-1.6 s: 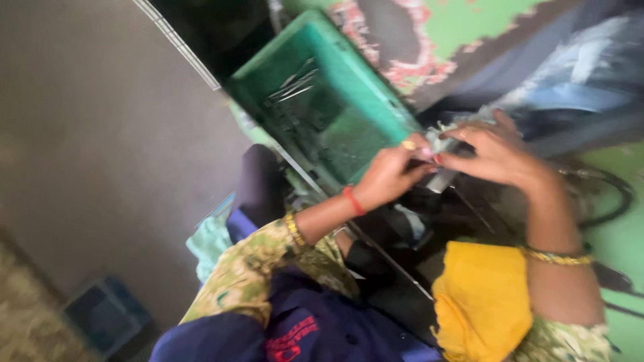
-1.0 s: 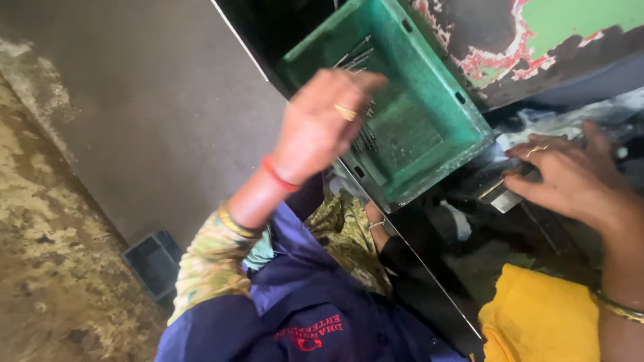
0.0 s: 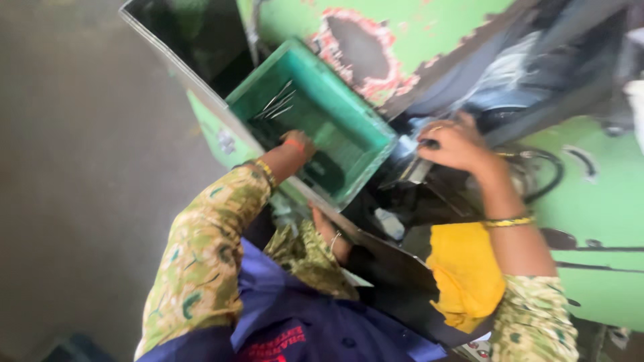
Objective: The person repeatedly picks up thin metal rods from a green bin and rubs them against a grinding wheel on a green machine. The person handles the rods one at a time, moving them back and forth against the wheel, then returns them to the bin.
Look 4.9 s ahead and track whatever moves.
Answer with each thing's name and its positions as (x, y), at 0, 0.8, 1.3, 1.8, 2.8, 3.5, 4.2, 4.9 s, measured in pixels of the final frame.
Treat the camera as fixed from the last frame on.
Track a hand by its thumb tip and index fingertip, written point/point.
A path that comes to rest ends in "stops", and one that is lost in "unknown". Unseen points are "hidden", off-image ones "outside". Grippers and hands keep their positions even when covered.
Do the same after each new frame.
thin metal rod: hidden hidden (328, 140) (400, 152) hidden hidden hidden hidden
left hand: (304, 156)/(304, 153) (306, 148)/(305, 148) (315, 143)/(316, 136) (384, 166)/(392, 153) (346, 148)/(355, 142) (311, 167)/(310, 163) (412, 167)/(409, 166) (405, 153)/(406, 139)
right hand: (421, 153)/(423, 142) (421, 149)/(423, 138) (427, 145)/(424, 133) (418, 145)/(414, 138) (405, 177)/(409, 155) (418, 163)/(422, 146) (419, 152)/(417, 143) (403, 182)/(407, 150)

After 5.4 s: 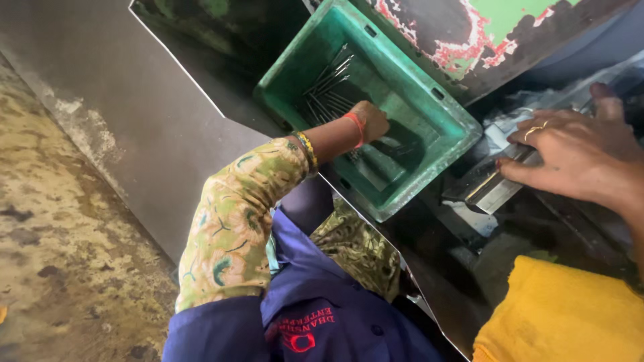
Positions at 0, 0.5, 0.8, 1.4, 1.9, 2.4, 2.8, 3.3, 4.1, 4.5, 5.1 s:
thin metal rod: hidden hidden (444, 162) (494, 179) (491, 181) hidden hidden hidden hidden hidden hidden
thin metal rod: hidden hidden hidden hidden hidden hidden hidden hidden (449, 188) (493, 184) (491, 188)
left hand: (375, 130)/(374, 129) (388, 145)/(391, 128) (445, 158)/(440, 147) (492, 182)/(502, 158) (468, 201)/(473, 178) (401, 136)/(412, 134) (372, 93)/(370, 94) (367, 91)/(361, 91) (456, 181)/(446, 170) (483, 191)/(496, 169) (468, 192)/(475, 176)
right hand: (506, 169)/(519, 136) (515, 162)/(528, 133) (521, 154)/(527, 135) (529, 141)/(527, 134) (520, 153)/(518, 137) (490, 183)/(511, 152) (500, 177)/(513, 148) (504, 168)/(519, 144) (518, 153)/(527, 141) (527, 144)/(527, 135) (482, 208)/(497, 179)

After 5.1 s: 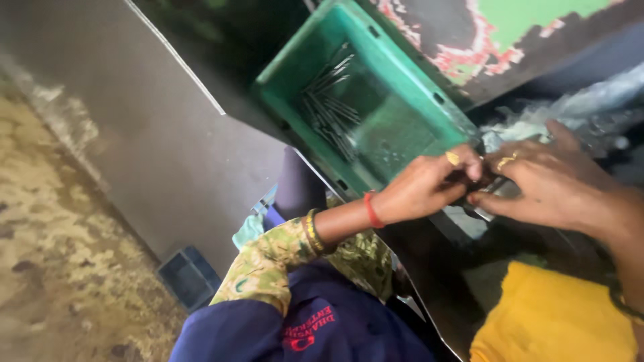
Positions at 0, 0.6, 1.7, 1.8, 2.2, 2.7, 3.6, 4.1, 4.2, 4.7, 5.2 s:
thin metal rod: hidden hidden (402, 128) (415, 150) (488, 187) (495, 183) hidden hidden hidden hidden hidden
thin metal rod: hidden hidden hidden hidden hidden hidden hidden hidden hidden (439, 165) (488, 190)
left hand: (467, 187)/(476, 171) (365, 133)/(366, 132) (398, 139)/(398, 129) (421, 153)/(423, 138) (501, 189)/(489, 172) (466, 205)/(471, 192) (380, 139)/(385, 136) (363, 138)/(369, 131) (371, 133)/(375, 129) (436, 161)/(445, 147) (495, 189)/(499, 170)
right hand: (480, 204)/(495, 175) (509, 168)/(517, 137) (515, 159)/(522, 142) (516, 158)/(522, 143) (522, 154)/(521, 140) (529, 147)/(518, 138) (499, 181)/(512, 144) (506, 177)/(519, 145) (505, 174)/(519, 143) (508, 164)/(518, 146) (519, 155)/(517, 145)

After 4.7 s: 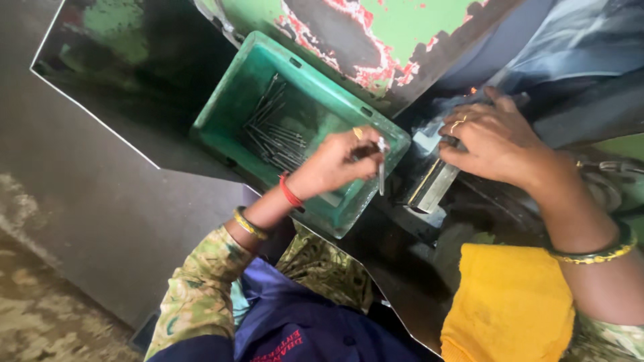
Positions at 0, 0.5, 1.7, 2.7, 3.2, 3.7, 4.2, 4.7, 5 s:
thin metal rod: (381, 167) (429, 180) hidden hidden hidden hidden hidden hidden hidden
thin metal rod: hidden hidden hidden hidden hidden (410, 178) (428, 177) (434, 169) (431, 164)
left hand: (378, 163)/(384, 148) (434, 179)/(435, 160) (408, 180)/(428, 153) (304, 163)/(302, 151) (340, 139)/(338, 132) (423, 164)/(432, 153) (422, 181)/(432, 153) (414, 194)/(414, 179) (420, 167)/(419, 157)
right hand: (443, 152)/(449, 134) (451, 142)/(448, 133) (433, 175)/(438, 148) (438, 158)/(441, 135) (444, 151)/(449, 134) (448, 145)/(452, 130) (453, 134)/(449, 128) (451, 132)/(449, 127) (423, 180)/(437, 148)

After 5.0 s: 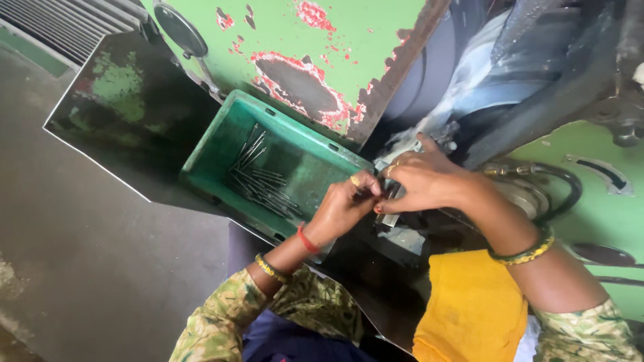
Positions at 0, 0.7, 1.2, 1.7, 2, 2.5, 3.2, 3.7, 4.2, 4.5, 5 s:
thin metal rod: hidden hidden hidden hidden hidden (368, 200) (392, 203) (389, 196) hidden hidden hidden
left hand: (379, 198)/(377, 189) (279, 200)/(278, 198) (289, 199)/(289, 195) (297, 195)/(301, 192) (304, 191)/(311, 183) (368, 193)/(370, 188) (374, 221)/(384, 202) (360, 189)/(363, 177) (285, 205)/(284, 204) (291, 203)/(292, 200) (291, 196)/(294, 191)
right hand: (384, 209)/(393, 181) (393, 191)/(404, 175) (393, 189)/(399, 172) (398, 178)/(401, 166) (398, 179)/(402, 168) (403, 169)/(400, 164) (404, 167)/(398, 161) (385, 209)/(394, 186) (389, 203)/(396, 182) (390, 202)/(397, 181) (391, 194)/(400, 176)

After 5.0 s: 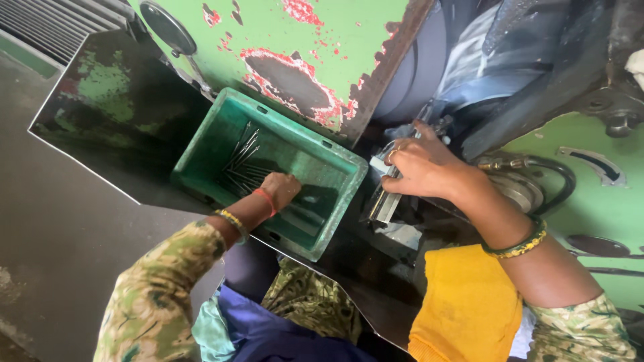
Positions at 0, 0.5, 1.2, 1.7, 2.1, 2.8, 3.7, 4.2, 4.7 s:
thin metal rod: hidden (341, 190) (381, 200) (386, 190) (385, 194) hidden hidden hidden hidden
thin metal rod: hidden hidden hidden hidden hidden hidden (341, 187) (379, 207) (382, 200)
left hand: (288, 191)/(291, 186) (339, 171)/(339, 167) (384, 189)/(385, 173) (374, 217)/(375, 188) (371, 192)/(375, 176) (297, 197)/(296, 198) (340, 177)/(345, 161) (386, 195)/(383, 187) (373, 217)/(381, 196)
right hand: (385, 184)/(394, 166) (391, 177)/(392, 164) (396, 164)/(398, 161) (393, 182)/(389, 163) (381, 210)/(396, 184) (384, 196)/(391, 174) (390, 182)/(393, 167) (394, 171)/(401, 169) (398, 166)/(397, 162)

